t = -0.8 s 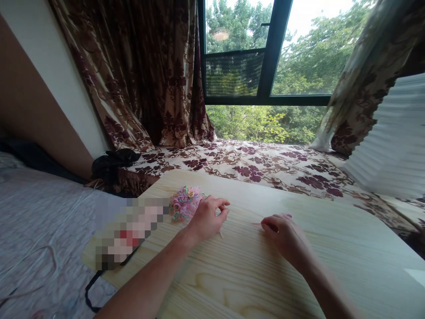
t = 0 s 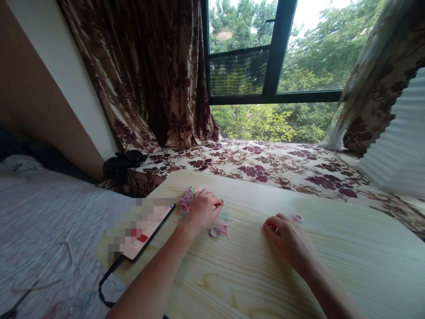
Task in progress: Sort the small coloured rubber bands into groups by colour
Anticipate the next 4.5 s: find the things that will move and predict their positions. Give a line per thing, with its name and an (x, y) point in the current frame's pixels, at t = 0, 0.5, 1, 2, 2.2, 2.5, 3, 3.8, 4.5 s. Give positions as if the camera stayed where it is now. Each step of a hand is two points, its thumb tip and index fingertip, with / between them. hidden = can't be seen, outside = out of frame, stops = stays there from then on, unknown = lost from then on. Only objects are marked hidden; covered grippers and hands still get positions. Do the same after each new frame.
thick pink rubber band: (297, 219) (297, 219) (297, 219) (297, 219) (297, 219) (297, 219) (287, 305) (306, 241) (303, 240)
left hand: (222, 203)/(223, 207) (226, 212)/(227, 215) (225, 211)/(225, 215) (223, 212)/(225, 216) (223, 212)/(225, 216) (225, 210)/(225, 215) (225, 209)/(225, 215) (242, 264)/(241, 267) (290, 214)/(286, 217)
right hand: (265, 223)/(265, 230) (270, 218)/(266, 222) (269, 222)/(268, 229) (289, 273)/(291, 288) (275, 273)/(277, 291) (255, 241)/(253, 247) (283, 294)/(282, 308) (297, 243)/(299, 252) (309, 235)/(308, 239)

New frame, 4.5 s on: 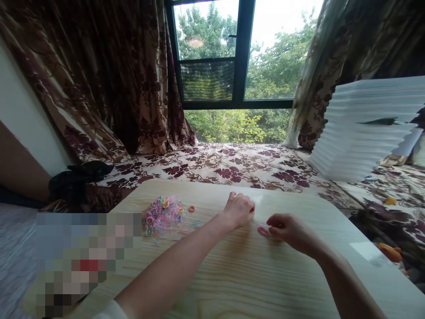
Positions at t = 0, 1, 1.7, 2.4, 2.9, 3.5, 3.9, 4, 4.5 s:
thick pink rubber band: (264, 232) (270, 227) (269, 231) (270, 233) (266, 236) (265, 239) (264, 242) (264, 242) (254, 253)
thin pink rubber band: (257, 210) (257, 210) (257, 210) (257, 210) (269, 231) (276, 238) (275, 243) hidden hidden
left hand: (253, 211)/(251, 213) (199, 209)/(203, 207) (201, 216)/(208, 212) (203, 218)/(209, 213) (214, 224)/(222, 222) (266, 235)/(263, 241) (262, 236)/(258, 244) (263, 239)/(261, 246) (256, 247)/(256, 251)
right hand: (268, 227)/(267, 230) (270, 223)/(271, 230) (253, 208)/(253, 213) (271, 226)/(276, 238) (278, 243)/(280, 247) (282, 249)/(286, 261) (286, 253)/(287, 264) (280, 252)/(283, 264) (262, 254)/(262, 270)

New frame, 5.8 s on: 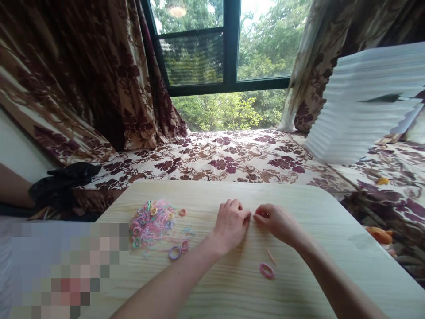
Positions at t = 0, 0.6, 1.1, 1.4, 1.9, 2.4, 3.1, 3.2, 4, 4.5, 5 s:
thick pink rubber band: (267, 270) (267, 270) (267, 270) (267, 270) (267, 270) (267, 270) (267, 270) (267, 270) (267, 270) (269, 272) (263, 263)
left hand: (248, 215)/(249, 217) (251, 212)/(254, 210) (248, 213)/(248, 217) (252, 218)/(252, 222) (250, 216)/(253, 216) (261, 228)/(263, 225) (248, 219)/(248, 220) (241, 221)/(243, 222) (248, 251)/(251, 253) (264, 269)/(260, 267) (255, 257)/(251, 259)
right hand: (259, 215)/(260, 221) (275, 237)/(274, 243) (274, 237)/(273, 242) (262, 223)/(260, 224) (264, 225)/(265, 235) (268, 229)/(270, 240) (278, 245)/(280, 249) (279, 246)/(280, 253) (284, 259)/(286, 269) (280, 253)/(285, 266) (264, 220)/(265, 229)

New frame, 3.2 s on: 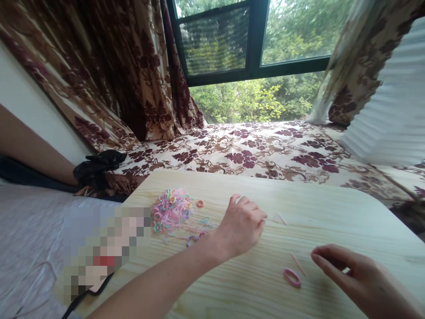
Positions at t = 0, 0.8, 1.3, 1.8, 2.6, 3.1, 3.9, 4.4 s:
thick pink rubber band: (292, 278) (292, 278) (295, 281) (287, 268) (281, 260) (278, 257) (297, 257) (297, 260)
left hand: (264, 221)/(266, 222) (272, 255)/(274, 257) (290, 277)/(284, 274) (278, 261)/(274, 262) (276, 254)/(272, 258) (272, 251)/(268, 256) (292, 251)/(290, 256) (287, 256)/(293, 259)
right hand: (309, 255)/(309, 262) (315, 270)/(316, 281) (309, 262)/(315, 278) (290, 223)/(290, 233) (294, 238)/(296, 245) (288, 224)/(293, 236) (320, 262)/(319, 274) (315, 274)/(297, 265)

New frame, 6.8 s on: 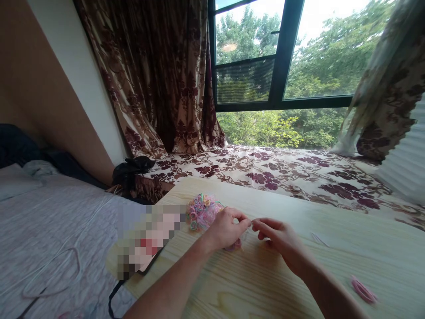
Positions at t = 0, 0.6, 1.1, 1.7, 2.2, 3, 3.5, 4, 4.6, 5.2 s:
thin green rubber band: hidden hidden hidden hidden (260, 232) (284, 240) (299, 244) stops
left hand: (249, 220)/(250, 227) (249, 222)/(251, 230) (251, 224)/(254, 232) (255, 224)/(259, 235) (260, 224)/(262, 237) (256, 221)/(258, 232) (251, 223)/(254, 230) (248, 223)/(252, 228) (244, 221)/(248, 225) (245, 229)/(246, 229)
right hand: (253, 220)/(252, 226) (299, 215)/(296, 217) unknown

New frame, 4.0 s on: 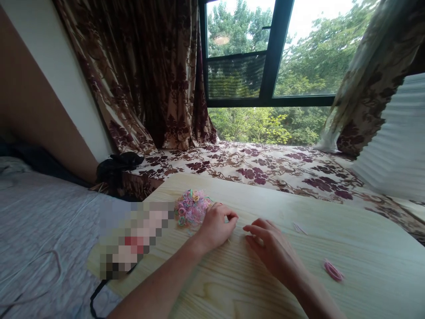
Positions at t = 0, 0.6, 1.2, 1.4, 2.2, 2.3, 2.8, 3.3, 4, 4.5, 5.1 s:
left hand: (235, 217)/(239, 221) (231, 215)/(235, 218) (232, 222)/(233, 222) (233, 227)/(232, 226) (241, 217)/(242, 223) (244, 220)/(245, 226) (247, 227)/(250, 230) (245, 224)/(247, 224) (246, 221)/(244, 218) stops
right hand: (249, 234)/(241, 233) (250, 235)/(247, 239) (267, 224)/(268, 233) (287, 221)/(288, 229) (261, 222)/(256, 222) (255, 225)/(251, 224) (252, 227)/(248, 225) (254, 225)/(251, 229) (256, 224)/(255, 231) (311, 223)/(307, 226) (312, 224)/(307, 229)

